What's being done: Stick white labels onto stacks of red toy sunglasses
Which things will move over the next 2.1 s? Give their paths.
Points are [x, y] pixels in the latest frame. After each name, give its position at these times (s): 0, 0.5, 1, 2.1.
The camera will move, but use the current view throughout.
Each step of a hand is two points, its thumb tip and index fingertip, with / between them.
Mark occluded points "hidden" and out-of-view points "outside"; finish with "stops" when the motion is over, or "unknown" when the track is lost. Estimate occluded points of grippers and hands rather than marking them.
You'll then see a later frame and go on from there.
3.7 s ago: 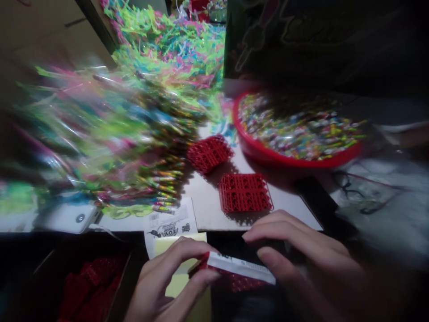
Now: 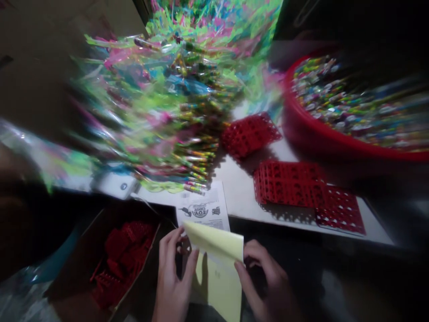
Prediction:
label strip with yellow backing: [213, 264] [226, 271] [223, 271] [214, 267]
white Toy Candy label: hidden [229, 271] [234, 278] [235, 279]
right hand: [241, 259]/[237, 265] [241, 271]/[217, 251] [252, 245]/[229, 238] [236, 258]/[214, 243]

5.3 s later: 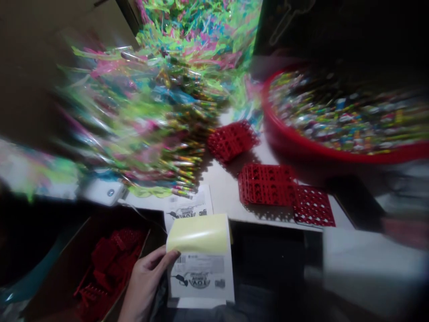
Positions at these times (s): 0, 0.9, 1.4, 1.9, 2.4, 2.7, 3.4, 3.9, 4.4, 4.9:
label strip with yellow backing: [199, 255] [183, 214] stops
white Toy Candy label: hidden [273, 241] [292, 198] [286, 187] [279, 187] stops

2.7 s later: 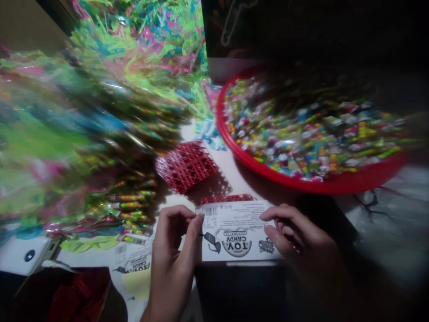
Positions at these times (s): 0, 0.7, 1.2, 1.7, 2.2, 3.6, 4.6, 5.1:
stack of red toy sunglasses: [228, 199] [228, 199] [228, 199] [228, 199] [228, 199] [233, 265] outside outside
white Toy Candy label: [239, 232] [239, 229] [238, 229] [237, 228] [236, 232] [227, 300] hidden hidden
left hand: [199, 214]/[193, 217] [196, 215]/[193, 214] [196, 214]/[193, 214] [197, 212]/[194, 214] [198, 216]/[194, 215] [171, 267]/[173, 248] outside unknown
right hand: [265, 225]/[263, 222] [265, 222]/[261, 220] [264, 221]/[260, 221] [263, 221]/[259, 219] [262, 221]/[260, 219] [269, 291]/[275, 297] unknown

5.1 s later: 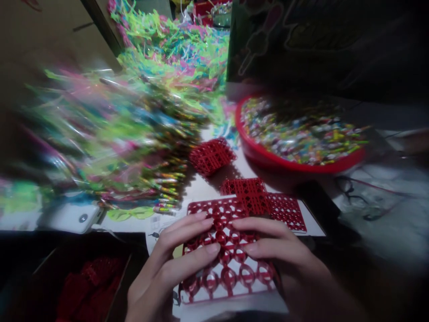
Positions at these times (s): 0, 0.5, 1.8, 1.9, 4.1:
stack of red toy sunglasses: [225, 250] [225, 233] [217, 220] [215, 218] [218, 251]
white Toy Candy label: [231, 306] [227, 236] [217, 220] [215, 218] [209, 212]
left hand: [230, 295]/[215, 244] [199, 254]/[220, 253] [219, 256]/[220, 222] [223, 258]/[222, 224] [199, 241]/[191, 224]
right hand: [256, 277]/[249, 254] [258, 247]/[247, 258] [253, 225]/[232, 211] [244, 234]/[232, 209] [249, 268]/[242, 219]

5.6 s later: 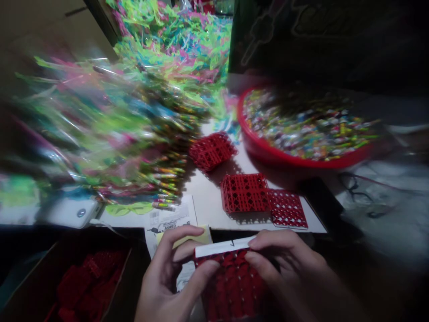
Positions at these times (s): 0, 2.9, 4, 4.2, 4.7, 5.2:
stack of red toy sunglasses: [233, 284] [288, 206] [285, 211] stops
label strip with yellow backing: [176, 240] hidden [197, 242] [207, 233] [215, 239] [219, 290]
white Toy Candy label: [225, 247] [289, 208] hidden hidden hidden hidden
white Toy Candy label: hidden hidden [197, 271] [209, 260] [214, 264] [223, 299]
right hand: [248, 249]/[244, 252] [300, 201]/[305, 198] [229, 237]/[224, 238] [229, 245]/[226, 224] [258, 239]/[247, 245] [262, 249]/[262, 258]

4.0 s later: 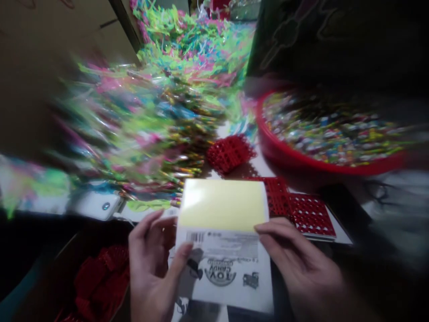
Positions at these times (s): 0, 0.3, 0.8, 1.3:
label strip with yellow backing: [223, 240] [234, 232] [247, 237] [253, 288]
white Toy Candy label: [225, 268] [237, 259] [247, 262] [257, 298]
left hand: [183, 233]/[164, 216] [202, 243]/[193, 226] [205, 239]/[204, 216] [203, 249]/[199, 263]
right hand: [255, 238]/[250, 238] [256, 246]/[252, 224] [289, 241]/[280, 246] [292, 251]/[291, 261]

